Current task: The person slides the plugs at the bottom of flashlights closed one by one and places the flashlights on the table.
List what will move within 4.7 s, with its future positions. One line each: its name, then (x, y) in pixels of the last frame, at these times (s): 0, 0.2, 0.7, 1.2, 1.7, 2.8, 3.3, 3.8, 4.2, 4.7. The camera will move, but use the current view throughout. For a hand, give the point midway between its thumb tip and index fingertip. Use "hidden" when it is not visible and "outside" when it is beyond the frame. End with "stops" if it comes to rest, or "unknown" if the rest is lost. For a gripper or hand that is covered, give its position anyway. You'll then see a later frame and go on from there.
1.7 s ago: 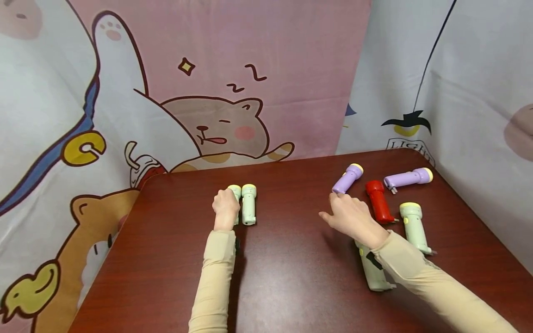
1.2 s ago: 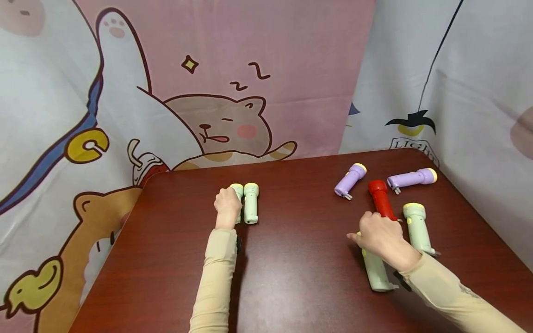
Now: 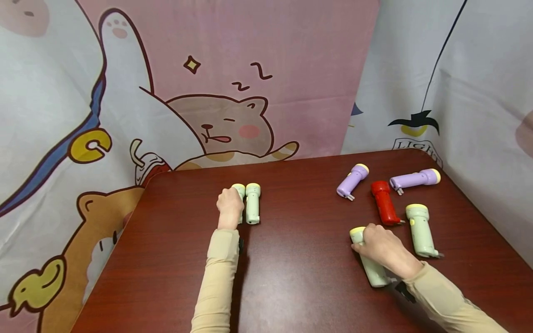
pale green flashlight: (369, 257) (366, 252) (359, 241) (354, 232) (347, 221) (324, 193) (321, 191) (318, 191) stops
left hand: (238, 203) (238, 202) (238, 202) (239, 205) (240, 206) (270, 187) (300, 200) (316, 209) stops
right hand: (365, 247) (365, 240) (358, 229) (353, 220) (349, 209) (327, 181) (323, 179) (321, 179) (319, 181) (317, 181)

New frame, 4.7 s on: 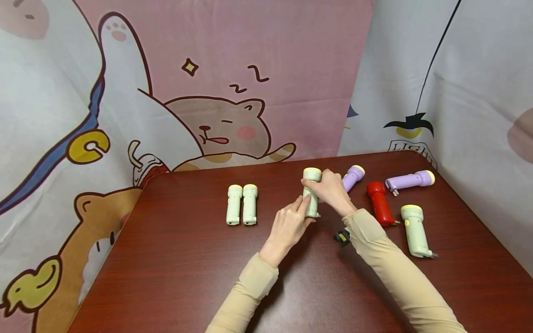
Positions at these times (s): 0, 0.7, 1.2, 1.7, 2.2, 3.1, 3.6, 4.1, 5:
left hand: (315, 208) (314, 208) (313, 208) (313, 208) (313, 208) (312, 208) (312, 208) (310, 207) (297, 199)

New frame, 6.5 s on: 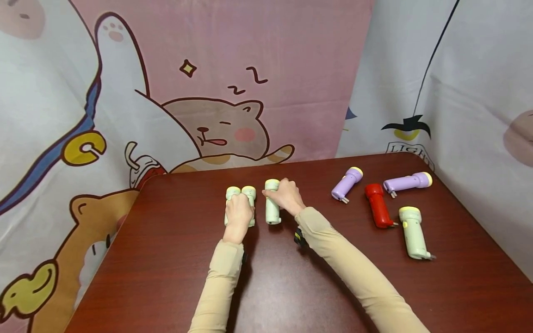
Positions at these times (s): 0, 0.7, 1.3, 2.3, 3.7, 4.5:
right hand: (274, 191) (265, 195) (265, 197) (285, 198) (419, 216) (414, 229)

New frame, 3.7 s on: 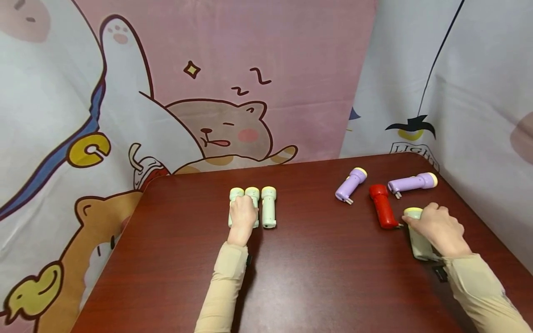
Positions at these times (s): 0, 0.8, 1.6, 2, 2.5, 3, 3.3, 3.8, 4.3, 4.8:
pale green flashlight: (418, 234) (418, 233) (417, 232) (419, 227) (407, 216) (386, 207) (375, 203) (354, 199) (333, 199) (328, 199)
left hand: (256, 209) (257, 211) (257, 211) (257, 211) (257, 212) (257, 212) (257, 212) (256, 213) (257, 210) (274, 200)
right hand: (425, 217) (420, 230) (419, 229) (421, 225) (408, 214) (388, 205) (376, 200) (356, 195) (335, 196) (330, 194)

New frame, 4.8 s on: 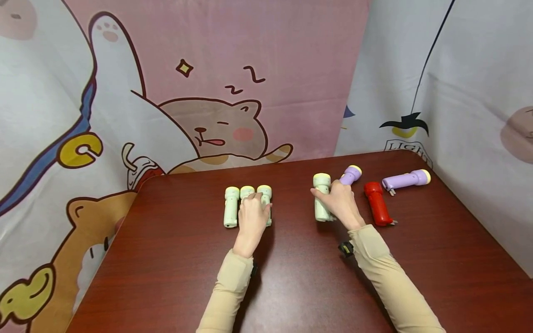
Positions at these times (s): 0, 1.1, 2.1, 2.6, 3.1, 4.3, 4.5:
pale green flashlight: (322, 197) (315, 196) stops
left hand: (269, 199) (317, 211) stops
right hand: (325, 192) (316, 191) stops

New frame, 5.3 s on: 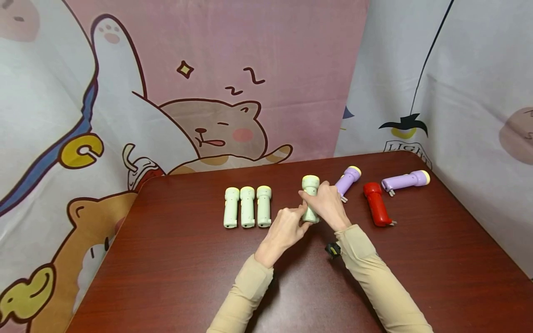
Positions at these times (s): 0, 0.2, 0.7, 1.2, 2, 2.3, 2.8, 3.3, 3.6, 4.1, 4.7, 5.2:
pale green flashlight: (311, 199) (311, 199) (310, 199) (310, 200) (315, 202) (318, 202) (312, 203) (288, 202) (283, 204) stops
left hand: (313, 215) (312, 214) (310, 214) (310, 213) (297, 210) (273, 204) (270, 211) stops
right hand: (312, 192) (313, 192) (313, 193) (313, 194) (317, 195) (320, 196) (313, 197) (288, 196) (284, 199) (281, 201) (282, 198) (297, 191)

